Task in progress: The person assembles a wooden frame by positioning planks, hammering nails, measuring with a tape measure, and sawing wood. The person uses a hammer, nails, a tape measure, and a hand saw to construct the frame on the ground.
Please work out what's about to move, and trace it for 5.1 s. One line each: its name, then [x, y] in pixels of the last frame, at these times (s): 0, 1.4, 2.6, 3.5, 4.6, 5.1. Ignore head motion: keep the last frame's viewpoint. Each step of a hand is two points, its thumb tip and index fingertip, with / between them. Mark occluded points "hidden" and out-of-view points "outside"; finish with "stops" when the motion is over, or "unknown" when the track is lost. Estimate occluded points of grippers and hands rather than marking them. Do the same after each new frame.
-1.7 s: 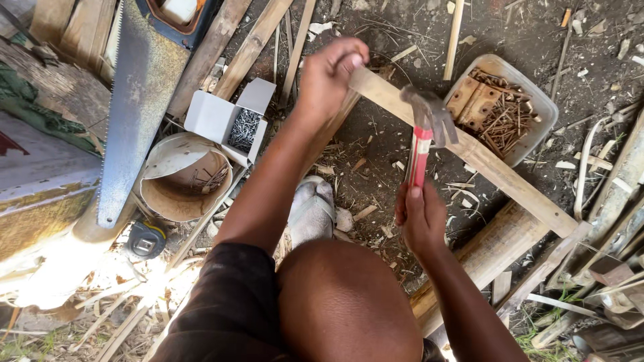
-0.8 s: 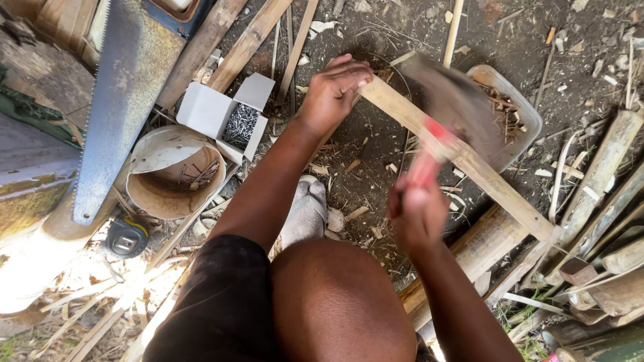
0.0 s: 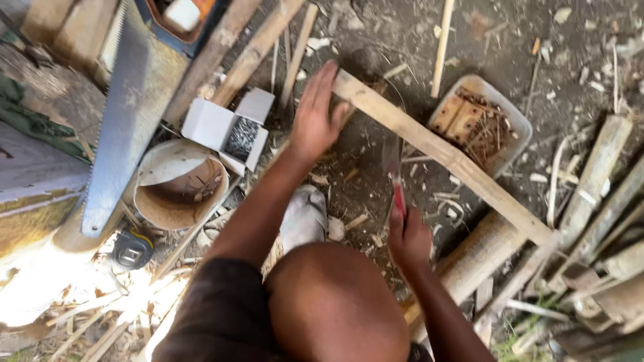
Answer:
red-handled claw hammer: [397, 191] [378, 205] stops
wide pale wooden slat: [443, 153] [442, 138] [434, 148] [436, 156] [358, 104] [356, 96]
metal try square: [299, 52] [299, 52] [298, 42] [311, 79] [387, 54] [340, 49]
left hand: [348, 109]/[336, 76] [353, 136]/[319, 92] [287, 86]/[279, 70] [309, 92]/[315, 71] [363, 94]/[360, 75] unknown
right hand: [392, 208]/[397, 211] [358, 103]/[371, 81] [362, 122]/[380, 85] [352, 111]/[362, 86] [352, 118]/[352, 97] [352, 113]/[356, 94]

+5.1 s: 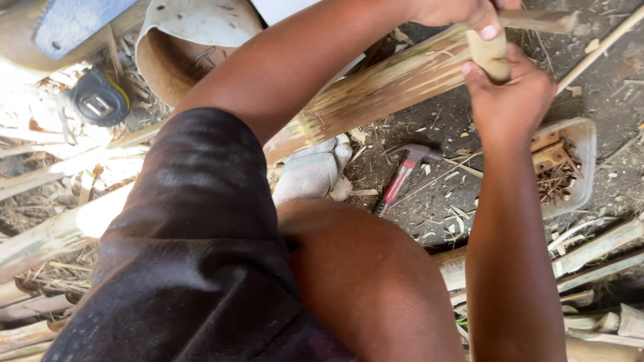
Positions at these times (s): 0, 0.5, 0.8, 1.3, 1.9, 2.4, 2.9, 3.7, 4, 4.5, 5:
red-handled claw hammer: [399, 178] [399, 178] [399, 178] [399, 178] [392, 184] [475, 143] [513, 259] [474, 135] [454, 113] [495, 146] [478, 217]
wide pale wooden slat: [490, 52] [493, 176] [496, 164] [490, 169] [468, 164] [470, 165] [474, 162] [473, 165] [479, 159] [475, 171] [476, 150]
right hand: [470, 70]/[491, 51] [471, 67]/[495, 50] [481, 46]/[519, 25] [466, 111]/[511, 93] [387, 215]/[389, 214] [458, 190]/[428, 194] [466, 229]/[442, 221] [462, 190]/[436, 192] [453, 177]/[439, 177] [474, 177]/[452, 181] [461, 170]/[445, 165]

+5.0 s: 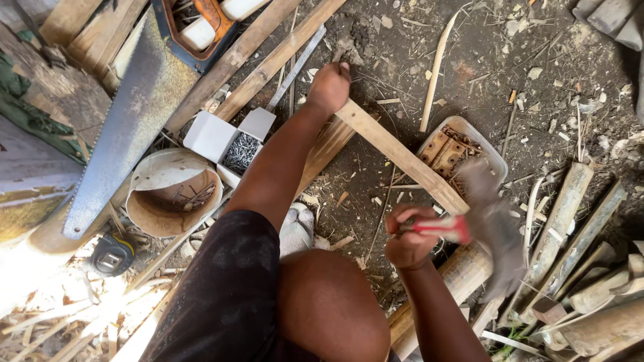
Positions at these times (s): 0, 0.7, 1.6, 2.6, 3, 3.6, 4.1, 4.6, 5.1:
red-handled claw hammer: [448, 228] [376, 213] [335, 214] stops
yellow and black tape measure: [112, 255] [112, 255] [112, 255] [112, 255] [83, 258] [234, 334] outside outside [313, 339]
wide pale wooden slat: [423, 176] [412, 192] [424, 256] stops
left hand: [345, 64]/[345, 81] [326, 73]/[329, 83] outside outside/[110, 353] [90, 269]/[45, 244] [219, 349]/[225, 313] [283, 316]/[284, 306] [308, 193]/[310, 196] [307, 208]/[309, 211]
right hand: [394, 201]/[387, 201] [391, 238]/[396, 242] outside [307, 361]/[309, 355] [230, 322]/[233, 315] [222, 354]/[243, 310] outside outside/[313, 345] [309, 346]/[314, 318]

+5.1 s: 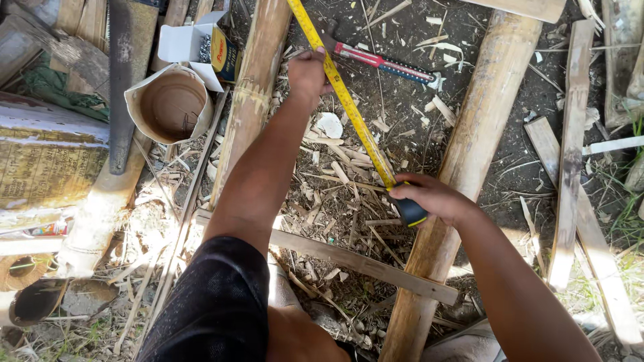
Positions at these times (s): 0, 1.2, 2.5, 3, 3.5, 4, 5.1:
yellow and black tape measure: [408, 206] [539, 343] [543, 346] [542, 345] [475, 332] [288, 243] [146, 230]
left hand: [322, 49]/[329, 58] [437, 235]/[449, 220] [273, 211]/[263, 193] [289, 207]/[288, 196] [388, 255]/[388, 255] [311, 194]/[319, 196] [196, 208]/[194, 220]
right hand: [394, 196]/[396, 179] [487, 340]/[485, 303] [499, 342]/[492, 304] [501, 342]/[495, 305] [468, 328]/[453, 293] [304, 237]/[316, 204] [389, 69]/[388, 72]

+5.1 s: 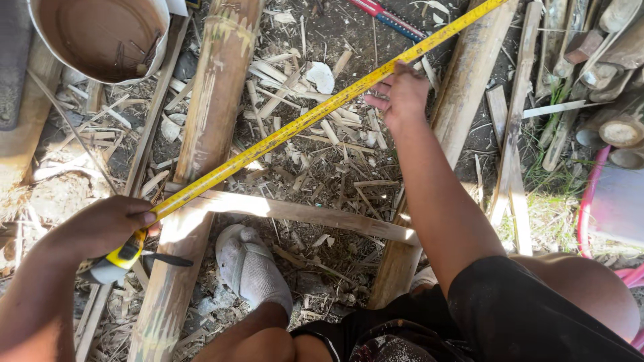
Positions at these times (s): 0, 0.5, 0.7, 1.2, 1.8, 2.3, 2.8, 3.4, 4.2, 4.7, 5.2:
yellow and black tape measure: [116, 259] [151, 256] [158, 240] [155, 235] [209, 261] [245, 226] [262, 149] [281, 162] [289, 160] stops
long thin bamboo strip: [139, 161] [139, 161] [139, 161] [139, 161] [139, 161] [139, 161] [139, 161] [123, 193] [105, 154] [407, 21] [348, 57]
left hand: [157, 217]/[152, 232] [164, 231]/[165, 235] [156, 225]/[161, 231] [148, 222]/[157, 220] [226, 233]/[237, 231] [248, 214]/[237, 166] [165, 148]/[133, 139] [136, 192]/[138, 177] [313, 175]/[318, 162] [203, 117]/[209, 102] outside
right hand: [400, 63]/[392, 65] [391, 68]/[382, 65] [390, 61]/[382, 61] [385, 57]/[379, 61] [412, 70]/[410, 71] [245, 153]/[243, 155] [242, 183]/[238, 148] [262, 150]/[260, 118] [237, 159]/[221, 147] [423, 102]/[406, 100] [406, 173]/[413, 165]

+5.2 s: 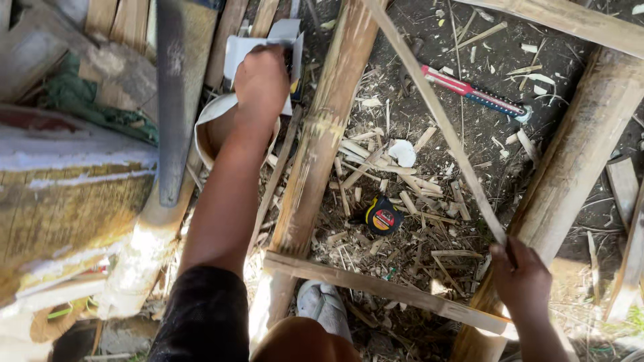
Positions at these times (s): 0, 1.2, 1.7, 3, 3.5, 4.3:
red-handled claw hammer: [461, 87] [461, 87] [464, 88] [395, 29] [411, 31] [405, 15]
long thin bamboo strip: [443, 121] [444, 137] [444, 137] [389, 63] [411, 95] [401, 71]
left hand: [275, 65]/[277, 59] [286, 26]/[284, 24] outside/[344, 5] outside [392, 40]/[397, 45] [397, 46]/[401, 52]
right hand: [497, 246]/[507, 237] [490, 142]/[502, 125] [487, 109]/[507, 103] [399, 78]/[405, 89] [412, 86]/[419, 95] [389, 74]/[391, 75]

